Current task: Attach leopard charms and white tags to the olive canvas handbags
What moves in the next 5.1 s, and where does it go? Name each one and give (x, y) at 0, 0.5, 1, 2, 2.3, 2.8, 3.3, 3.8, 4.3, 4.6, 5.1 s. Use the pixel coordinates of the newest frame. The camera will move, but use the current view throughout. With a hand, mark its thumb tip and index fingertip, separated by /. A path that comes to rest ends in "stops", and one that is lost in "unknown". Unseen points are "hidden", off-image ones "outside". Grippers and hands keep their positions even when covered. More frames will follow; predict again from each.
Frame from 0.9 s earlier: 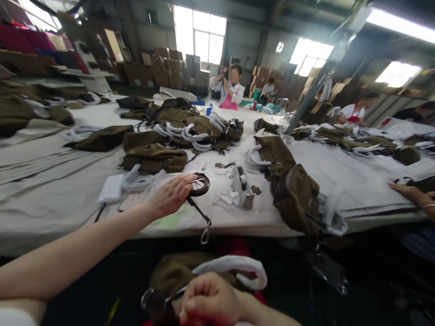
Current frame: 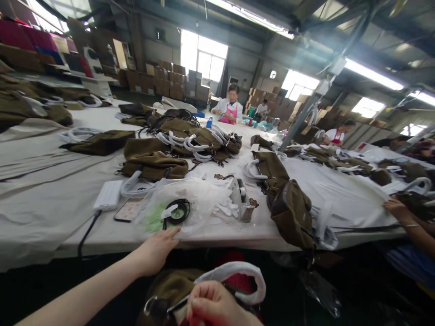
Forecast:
olive canvas handbag with white-wrapped handles: (187, 294) (168, 291) (168, 281) (168, 288) (173, 288) (197, 273) (201, 267) (180, 283) (177, 281) (176, 284) (175, 286)
coiled dark shoulder strap: (177, 211) (177, 211) (175, 216) (175, 223) (176, 223) (177, 221) (179, 219) (177, 223) stops
left hand: (166, 255)/(179, 248) (172, 262)/(170, 252) (149, 250)/(157, 247) (159, 255)/(165, 251) (164, 261)/(169, 259) unknown
right hand: (194, 305)/(190, 323) (179, 268)/(178, 277) (161, 252)/(161, 259) (172, 256)/(174, 241) (172, 254)/(175, 239) (170, 255)/(174, 250) (174, 253)/(172, 252) (183, 257)/(189, 242) (190, 255)/(188, 255) (189, 260)/(186, 261) (183, 270)/(183, 270)

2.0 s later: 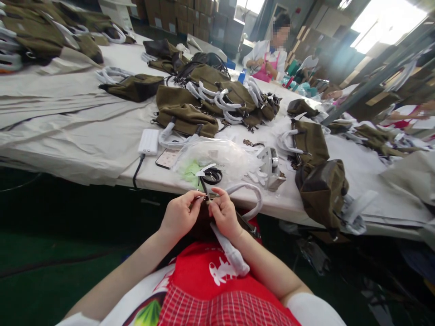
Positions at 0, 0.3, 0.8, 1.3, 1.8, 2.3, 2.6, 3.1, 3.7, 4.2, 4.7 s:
olive canvas handbag with white-wrapped handles: (209, 225) (213, 225) (228, 219) (234, 216) (219, 223) (217, 222) (216, 224) (215, 225) (214, 224) (209, 217) (209, 227)
right hand: (212, 203)/(212, 191) (211, 201)/(212, 189) (207, 201)/(209, 198) (213, 200)/(210, 199) (223, 206)/(225, 194) (227, 205)/(224, 204) (227, 209)/(223, 208) (222, 215)/(220, 215) (225, 213)/(220, 211) (230, 227)/(228, 228) (219, 240)/(219, 236)

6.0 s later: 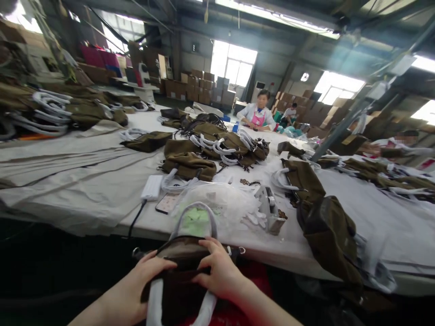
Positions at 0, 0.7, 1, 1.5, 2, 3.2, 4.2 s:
olive canvas handbag with white-wrapped handles: (185, 276) (194, 267) (195, 264) (196, 247) (195, 249) (191, 259) (191, 259)
leopard charm with metal ring: (248, 182) (248, 182) (248, 182) (245, 180) (247, 180) (222, 288) (213, 279)
left hand: (161, 292)/(174, 272) (181, 251)/(179, 253) (188, 230)/(177, 241) (186, 222)/(181, 231) (185, 222)/(182, 230) (221, 269)/(218, 276) (211, 263)/(209, 264)
right hand: (193, 284)/(194, 276) (239, 253)/(234, 247) (252, 234)/(248, 232) (243, 182)/(244, 180) (246, 175)/(246, 176) (223, 281)/(221, 269) (217, 277)/(215, 277)

